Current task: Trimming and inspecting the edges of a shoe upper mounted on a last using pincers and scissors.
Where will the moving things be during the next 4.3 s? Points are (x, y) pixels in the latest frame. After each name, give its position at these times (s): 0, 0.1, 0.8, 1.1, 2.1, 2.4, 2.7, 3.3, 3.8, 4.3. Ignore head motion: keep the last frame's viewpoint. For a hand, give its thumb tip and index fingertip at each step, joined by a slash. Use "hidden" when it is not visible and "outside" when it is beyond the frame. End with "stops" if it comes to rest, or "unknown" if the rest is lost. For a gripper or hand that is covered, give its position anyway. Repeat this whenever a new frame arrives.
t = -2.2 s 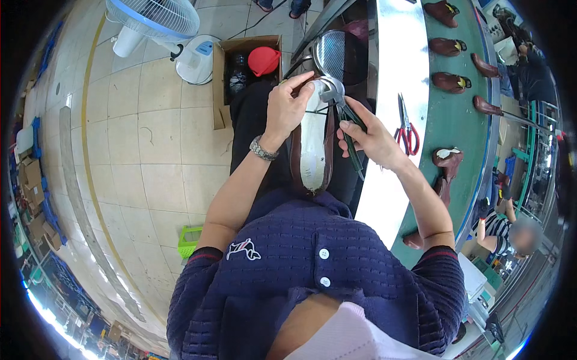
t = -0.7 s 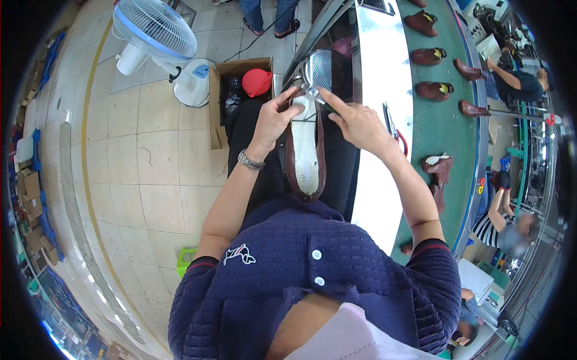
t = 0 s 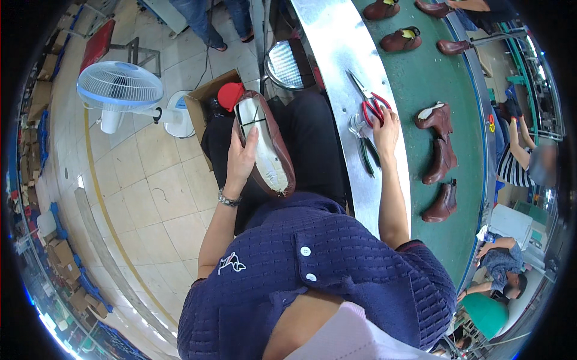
brown leather ankle boot on a last: (265, 144) (266, 144) (279, 142) (276, 143) (266, 140) (276, 134) (281, 135) (286, 136) (282, 138) (275, 138)
green-handled lasting pincers: (365, 147) (365, 147) (365, 147) (365, 147) (365, 147) (346, 126) (271, 138) (281, 132) (246, 111) (241, 121)
red-handled scissors: (371, 100) (371, 101) (293, 162) (303, 167) (357, 98) stops
left hand: (254, 130)/(246, 116) (255, 131)/(248, 130) (255, 136)/(254, 148) (255, 132)/(250, 126) (195, 123)/(184, 120) (261, 145)/(247, 156) (257, 144)/(254, 153) (261, 122)/(263, 107) (261, 122)/(262, 107) (255, 139)/(259, 123)
right hand: (373, 118)/(380, 107) (374, 116)/(381, 107) (312, 161)/(302, 181) (303, 174)/(313, 191) (362, 141)/(368, 128) (345, 124)/(338, 116) (296, 146)/(267, 127) (303, 143)/(272, 116) (267, 114)/(233, 99) (274, 128)/(235, 115)

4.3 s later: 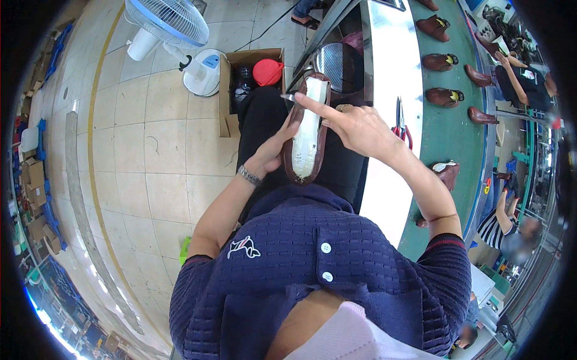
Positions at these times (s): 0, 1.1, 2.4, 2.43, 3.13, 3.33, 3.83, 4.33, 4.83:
brown leather ankle boot on a last: (307, 130) (307, 127) (339, 93) (337, 93) (338, 101) (339, 100) (337, 97) stops
green-handled lasting pincers: (307, 103) (303, 143) (378, 124) (379, 121) (374, 120) (377, 116) (390, 93) (383, 99) (380, 87)
left hand: (302, 124)/(304, 111) (309, 169)/(312, 156) (362, 75)/(344, 78) (361, 83)/(344, 81) (343, 121)/(354, 89) (343, 120)/(353, 91) (344, 115)/(352, 90) stops
right hand: (329, 122)/(303, 95) (322, 155)/(290, 132) (374, 122)/(375, 105) (373, 120)/(374, 101) (362, 132)/(373, 110) (371, 132)/(378, 108) (376, 107)/(386, 82) (376, 106)/(384, 87) (367, 106)/(375, 76)

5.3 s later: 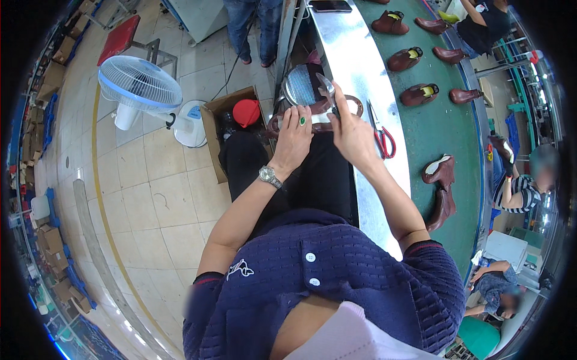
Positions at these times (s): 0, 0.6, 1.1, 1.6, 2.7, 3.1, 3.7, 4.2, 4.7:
brown leather ankle boot on a last: (316, 116) (315, 113) (315, 114) (307, 138) (347, 140) (368, 168) (355, 179) (354, 178) (425, 178)
green-handled lasting pincers: (333, 101) (317, 110) (296, 110) (337, 119) (376, 174) (377, 176) stops
left hand: (308, 134)/(306, 108) (299, 135)/(292, 108) (290, 139)/(273, 99) (296, 165)/(272, 145) (345, 174)/(340, 116) (346, 197)/(351, 137) (348, 169)/(337, 130) (356, 150)/(344, 126) (325, 189)/(336, 165)
right hand: (334, 123)/(333, 88) (324, 128)/(317, 92) (310, 129)/(302, 93) (341, 132)/(330, 100) (375, 178)/(381, 164) (371, 192)/(380, 169) (366, 224)/(377, 196) (362, 222)/(375, 191) (430, 187)/(441, 188)

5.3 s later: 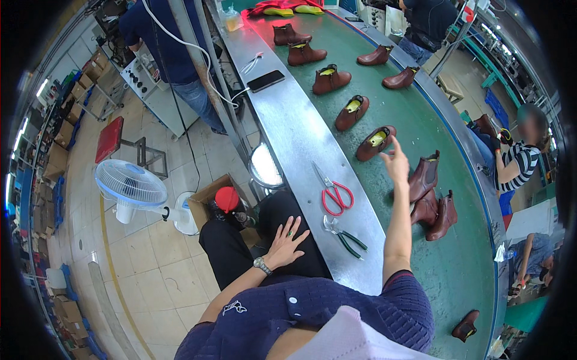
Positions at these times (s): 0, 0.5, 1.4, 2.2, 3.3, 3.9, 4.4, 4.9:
brown leather ankle boot on a last: (375, 143) (377, 150) (205, 232) (218, 236) (264, 243) (264, 247) (265, 239) (266, 234)
green-handled lasting pincers: (343, 237) (343, 237) (343, 237) (343, 237) (249, 227) (243, 229) (214, 211) (209, 209)
thin black band: hidden hidden hidden (220, 258) (254, 224) (255, 225) (257, 218) (254, 215)
left hand: (303, 254)/(311, 232) (305, 251)/(310, 227) (239, 257)/(196, 221) (230, 264)/(216, 240) (257, 231)/(254, 219) (242, 211)/(243, 199) (243, 201)/(247, 194) (243, 204)/(244, 191)
right hand: (383, 156)/(394, 139) (381, 145)/(384, 146) (230, 271)/(218, 227) (318, 239)/(322, 218) (268, 225)/(266, 211) (270, 233)/(267, 215) (267, 214)/(254, 192) (262, 208)/(247, 189)

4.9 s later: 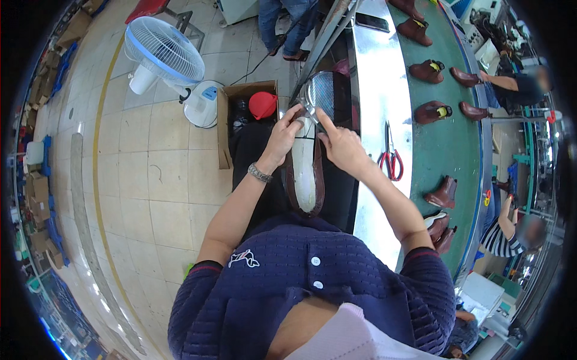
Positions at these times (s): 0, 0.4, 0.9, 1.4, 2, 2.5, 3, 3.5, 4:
brown leather ankle boot on a last: (304, 162) (296, 164) (286, 163) (296, 162) (300, 160) (296, 161) (292, 159) (298, 158) (302, 157)
green-handled lasting pincers: (316, 118) (330, 137) (393, 196) (377, 205) (377, 205) (377, 205) (377, 205) (356, 184) (309, 163)
red-handled scissors: (389, 156) (389, 156) (389, 156) (384, 166) (324, 189) (374, 172) (383, 164) stops
thin black band: (305, 138) (297, 137) (293, 134) (302, 136) (303, 135) (289, 132) (226, 78) hidden hidden
left hand: (300, 122)/(304, 109) (293, 127)/(295, 108) (297, 135)/(292, 124) (294, 134)/(291, 133) (296, 135)/(293, 135) (285, 122)/(285, 125) (227, 93)/(222, 88) (292, 161)/(275, 167) (290, 160)/(285, 160)
right hand: (325, 137)/(319, 110) (324, 147)/(325, 118) (363, 206)/(376, 191) (379, 170)/(380, 165) (330, 184)/(316, 206) (364, 175)/(372, 173) (367, 198)/(380, 192) (350, 188)/(348, 179) (328, 172)/(308, 150)

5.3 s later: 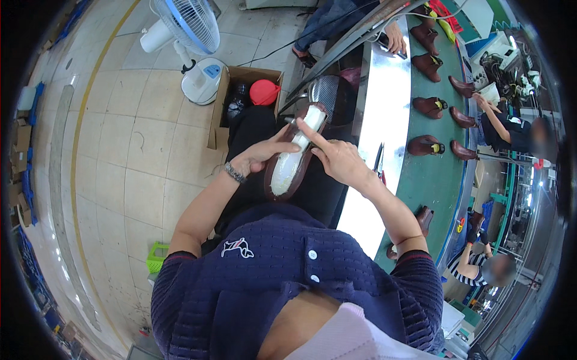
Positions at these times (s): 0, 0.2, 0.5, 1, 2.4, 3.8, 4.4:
brown leather ankle boot on a last: (295, 153) (295, 155) (297, 153) (297, 151) (330, 126) (324, 124) (325, 125)
green-handled lasting pincers: (308, 130) (309, 129) (304, 135) (298, 163) (376, 150) (388, 125) (381, 128)
left hand: (297, 144)/(297, 128) (290, 145)/(293, 134) (290, 150)/(286, 133) (292, 191)/(295, 180) (346, 122)/(338, 113) (329, 141)/(338, 118) (330, 141)/(338, 118)
right hand: (316, 152)/(305, 120) (314, 153)/(304, 119) (312, 156)/(302, 121) (307, 178)/(284, 151) (359, 156)/(363, 134) (363, 135)/(373, 112) (358, 138)/(369, 118)

